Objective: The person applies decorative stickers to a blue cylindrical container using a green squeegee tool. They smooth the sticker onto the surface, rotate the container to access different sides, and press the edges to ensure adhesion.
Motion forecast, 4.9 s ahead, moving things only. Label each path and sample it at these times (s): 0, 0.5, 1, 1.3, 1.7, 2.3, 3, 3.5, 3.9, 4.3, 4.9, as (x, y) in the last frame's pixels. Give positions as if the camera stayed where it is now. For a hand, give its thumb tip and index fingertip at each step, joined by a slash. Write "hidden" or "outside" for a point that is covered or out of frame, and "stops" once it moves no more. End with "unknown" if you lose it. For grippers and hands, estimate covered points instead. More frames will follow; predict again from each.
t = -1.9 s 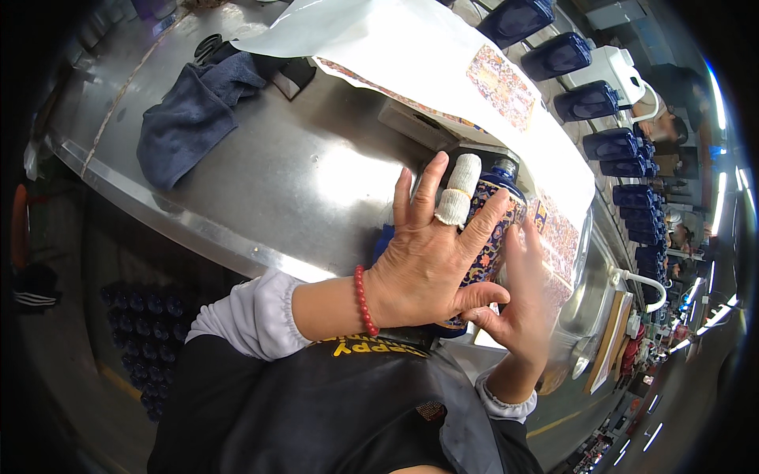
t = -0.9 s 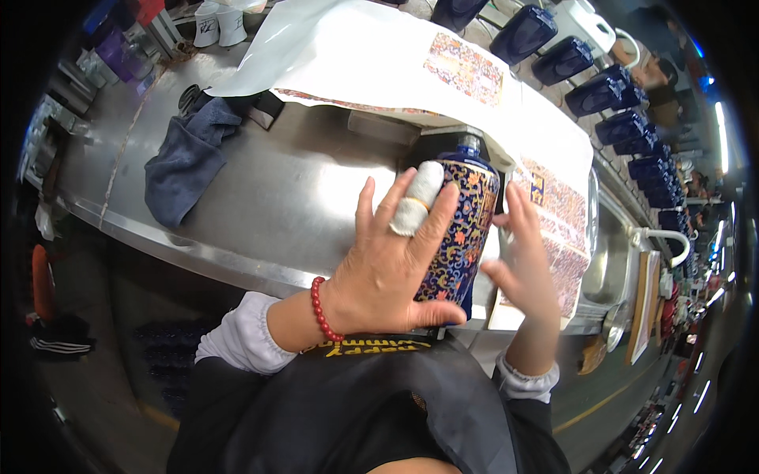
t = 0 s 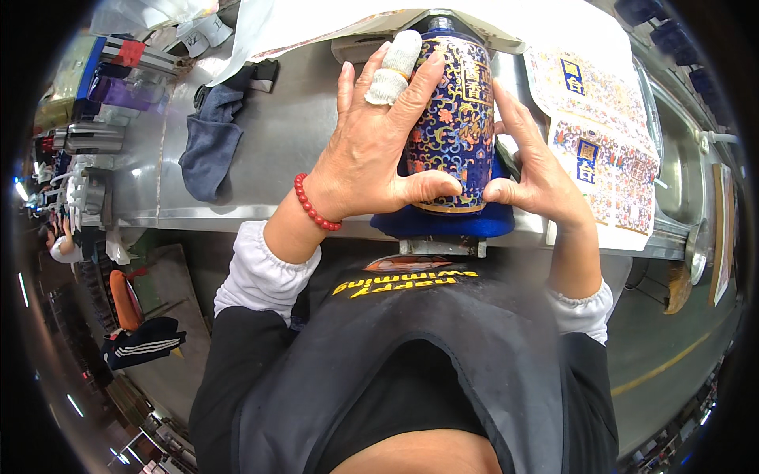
green squeegee: (508, 152) (550, 101) (536, 95) (529, 94) outside (557, 117) hidden hidden hidden hidden hidden
left hand: (457, 199)/(444, 63) (461, 195)/(438, 63) (463, 224)/(452, 103) (462, 234)/(427, 98) (448, 212)/(417, 81) (466, 218)/(469, 124) (466, 211)/(465, 126) (454, 213)/(436, 130) (447, 216)/(478, 197) (470, 249)/(478, 173) (475, 214)/(440, 86)
right hand: (480, 211)/(492, 84) (529, 94)/(528, 58) (531, 75)/(529, 62) (518, 65)/(514, 59) (468, 17)/(475, 7) (572, 94)/(559, 78) (501, 208)/(485, 174) (478, 202)/(501, 143) (477, 201)/(500, 143) (476, 201)/(501, 144) (469, 211)/(499, 140)

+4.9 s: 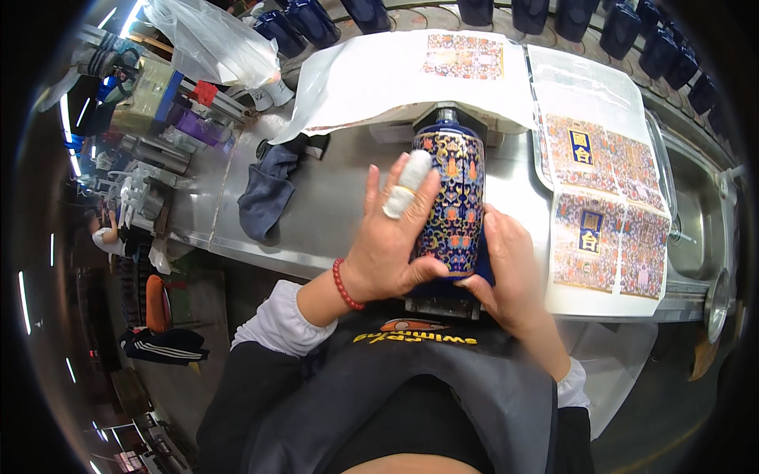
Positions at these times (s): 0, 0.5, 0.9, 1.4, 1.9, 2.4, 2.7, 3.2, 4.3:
left hand: (453, 276)/(435, 171) (473, 250)/(445, 141) (477, 242)/(445, 132) (477, 262)/(440, 146) (486, 284)/(456, 162) (486, 289)/(459, 167) (477, 293)/(442, 175) (475, 293)/(438, 180) (451, 319)/(447, 246)

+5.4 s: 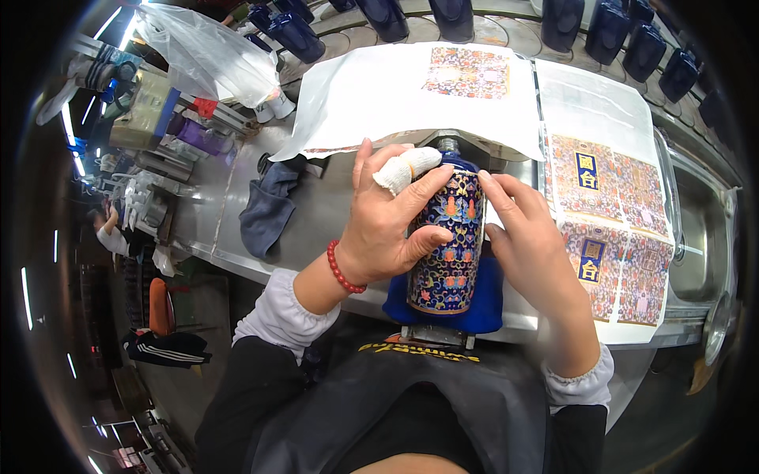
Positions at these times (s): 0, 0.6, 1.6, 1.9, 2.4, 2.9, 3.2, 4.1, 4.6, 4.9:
green squeegee: hidden hidden (540, 179) (493, 137) (480, 132) (477, 135) (495, 138) hidden hidden hidden
left hand: (456, 244)/(446, 169) (455, 245)/(446, 170) (435, 305)/(424, 230) (425, 188)/(434, 162) (423, 187)/(438, 161) (417, 196)/(425, 172) (425, 211)/(434, 176) (433, 212)/(437, 174) stops
right hand: (498, 234)/(489, 180) (489, 206)/(473, 170) (536, 169)/(534, 143) (477, 136)/(477, 119) (466, 139)/(465, 124) (466, 141)/(457, 125) (493, 131)/(476, 112) (499, 190)/(463, 171) (503, 189)/(463, 170) (507, 191)/(467, 168)

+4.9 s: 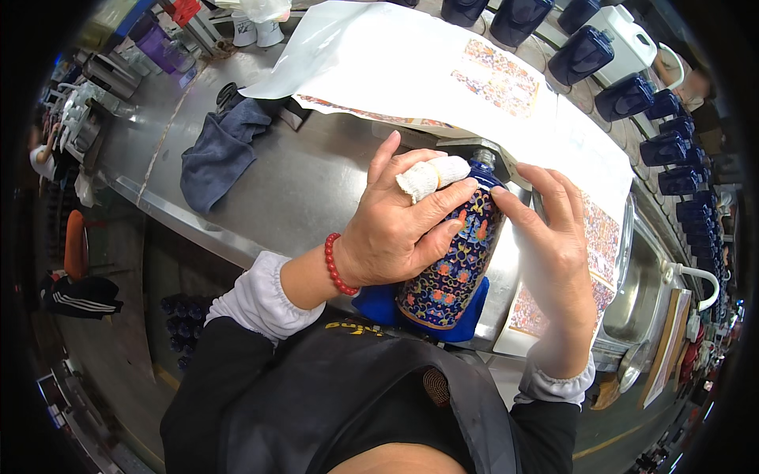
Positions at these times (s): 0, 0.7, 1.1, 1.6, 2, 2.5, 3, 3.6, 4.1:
left hand: (454, 223)/(472, 184) (459, 228)/(471, 183) (464, 236)/(471, 185) (466, 239)/(473, 185) (467, 240)/(473, 188) (488, 279)/(491, 195) (460, 241)/(463, 184) (474, 286)/(474, 193) (461, 266)/(462, 191)
right hand: (526, 224)/(503, 192) (519, 227)/(498, 192) (516, 234)/(497, 195) (507, 227)/(495, 193) (514, 222)/(500, 194) (531, 248)/(524, 202) (515, 241)/(496, 199) (518, 243)/(514, 195) (522, 230)/(538, 208)

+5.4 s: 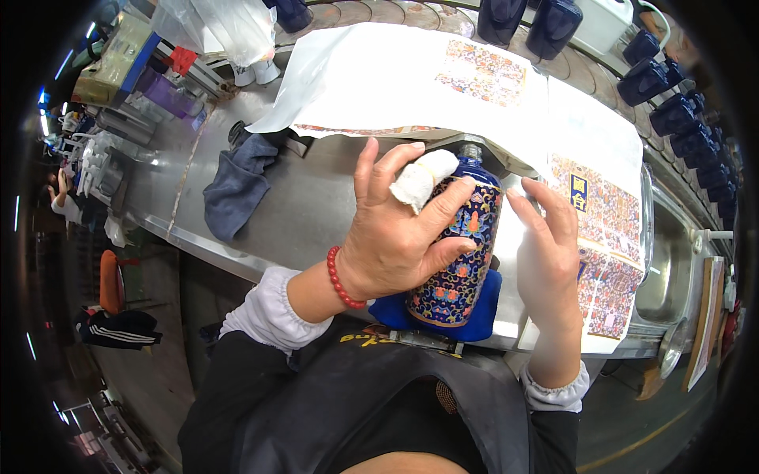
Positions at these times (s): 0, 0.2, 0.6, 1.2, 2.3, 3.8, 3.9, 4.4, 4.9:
left hand: (473, 246)/(462, 179) (468, 255)/(454, 178) (484, 280)/(467, 183) (445, 331)/(429, 234) (457, 319)/(455, 207) (446, 321)/(442, 244) (446, 321)/(447, 248) (453, 342)/(455, 244) (446, 349)/(464, 297)
right hand: (533, 237)/(514, 196) (529, 242)/(509, 200) (526, 240)/(521, 195) (479, 230)/(466, 208) (501, 250)/(481, 211) (504, 261)/(484, 221) (500, 263)/(478, 224) (499, 264)/(476, 224) (496, 260)/(485, 222)

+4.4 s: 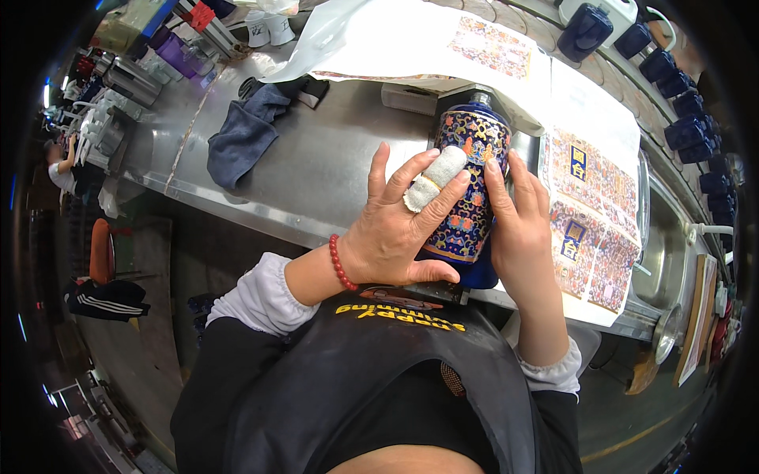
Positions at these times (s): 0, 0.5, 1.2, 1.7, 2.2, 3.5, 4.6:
blue bottle with floral decal: (465, 181) (465, 180) (467, 178) (468, 179) (463, 183) (461, 197) (463, 182)
green squeegee: hidden hidden (464, 240) (520, 220) (499, 178) (507, 247) (499, 246)
left hand: (462, 284)/(465, 180) (453, 293)/(472, 236) (453, 269)/(448, 189) (463, 274)/(464, 199) (454, 264)/(449, 172) (431, 274)/(440, 237) (415, 258)/(446, 264)
right hand: (505, 212)/(485, 164) (501, 208)/(494, 164) (491, 228)/(485, 206) (521, 221)/(527, 207) (496, 202)/(489, 184) (508, 243)/(515, 223) (501, 241)/(504, 226)

